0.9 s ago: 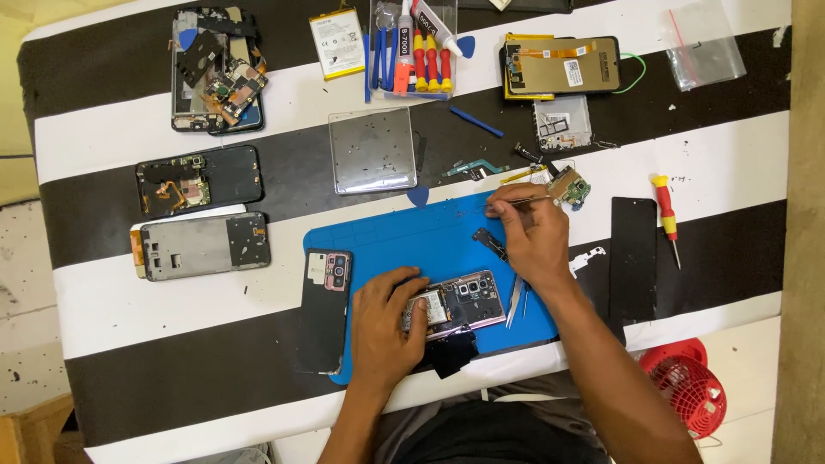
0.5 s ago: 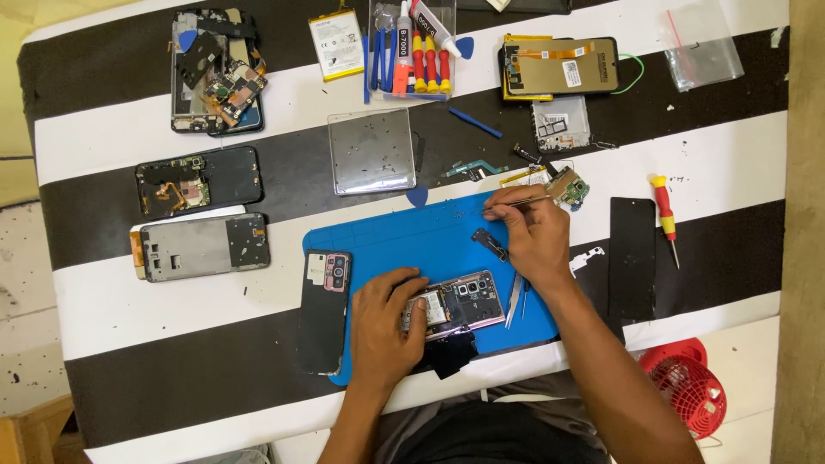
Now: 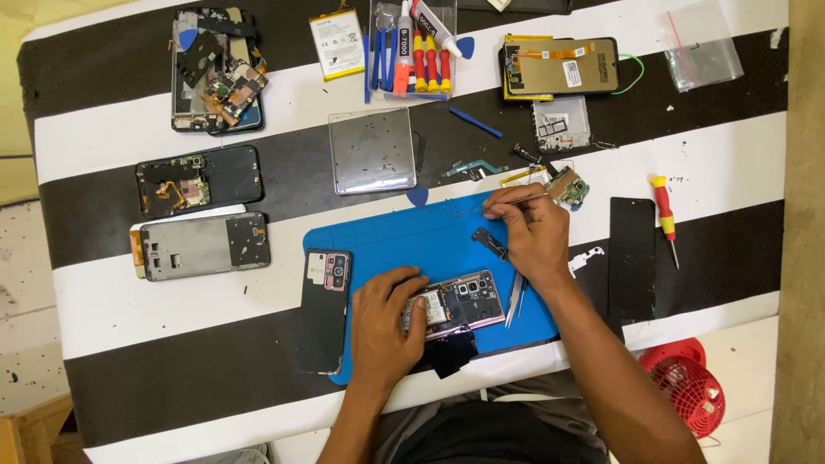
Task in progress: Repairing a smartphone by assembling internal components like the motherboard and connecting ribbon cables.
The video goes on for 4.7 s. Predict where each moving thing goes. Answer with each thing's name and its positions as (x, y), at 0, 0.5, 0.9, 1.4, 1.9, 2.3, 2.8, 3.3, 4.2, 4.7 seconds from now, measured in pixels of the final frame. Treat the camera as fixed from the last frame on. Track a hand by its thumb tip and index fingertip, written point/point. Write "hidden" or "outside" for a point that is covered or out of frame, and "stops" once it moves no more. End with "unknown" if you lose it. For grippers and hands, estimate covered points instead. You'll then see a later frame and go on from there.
metal tweezers: (517, 202) (517, 202) (516, 203) (544, 246) (529, 251) (527, 253) (528, 254) (531, 254) (444, 224) hidden
left hand: (422, 299)/(425, 281) (422, 299)/(425, 281) (421, 299)/(425, 280) (428, 315)/(437, 300) (455, 320)/(461, 302) (455, 320)/(461, 301) (471, 313)/(474, 287) (481, 304)/(480, 279) (476, 311)/(473, 284) (472, 313)/(462, 299)
right hand: (497, 198)/(491, 208) (496, 199)/(489, 208) (499, 198)/(494, 205) (530, 243)/(527, 245) (516, 250)/(520, 239) (515, 250)/(523, 242) (516, 249)/(525, 243) (518, 250)/(528, 244) (428, 224)/(448, 215) (412, 248)/(389, 219)

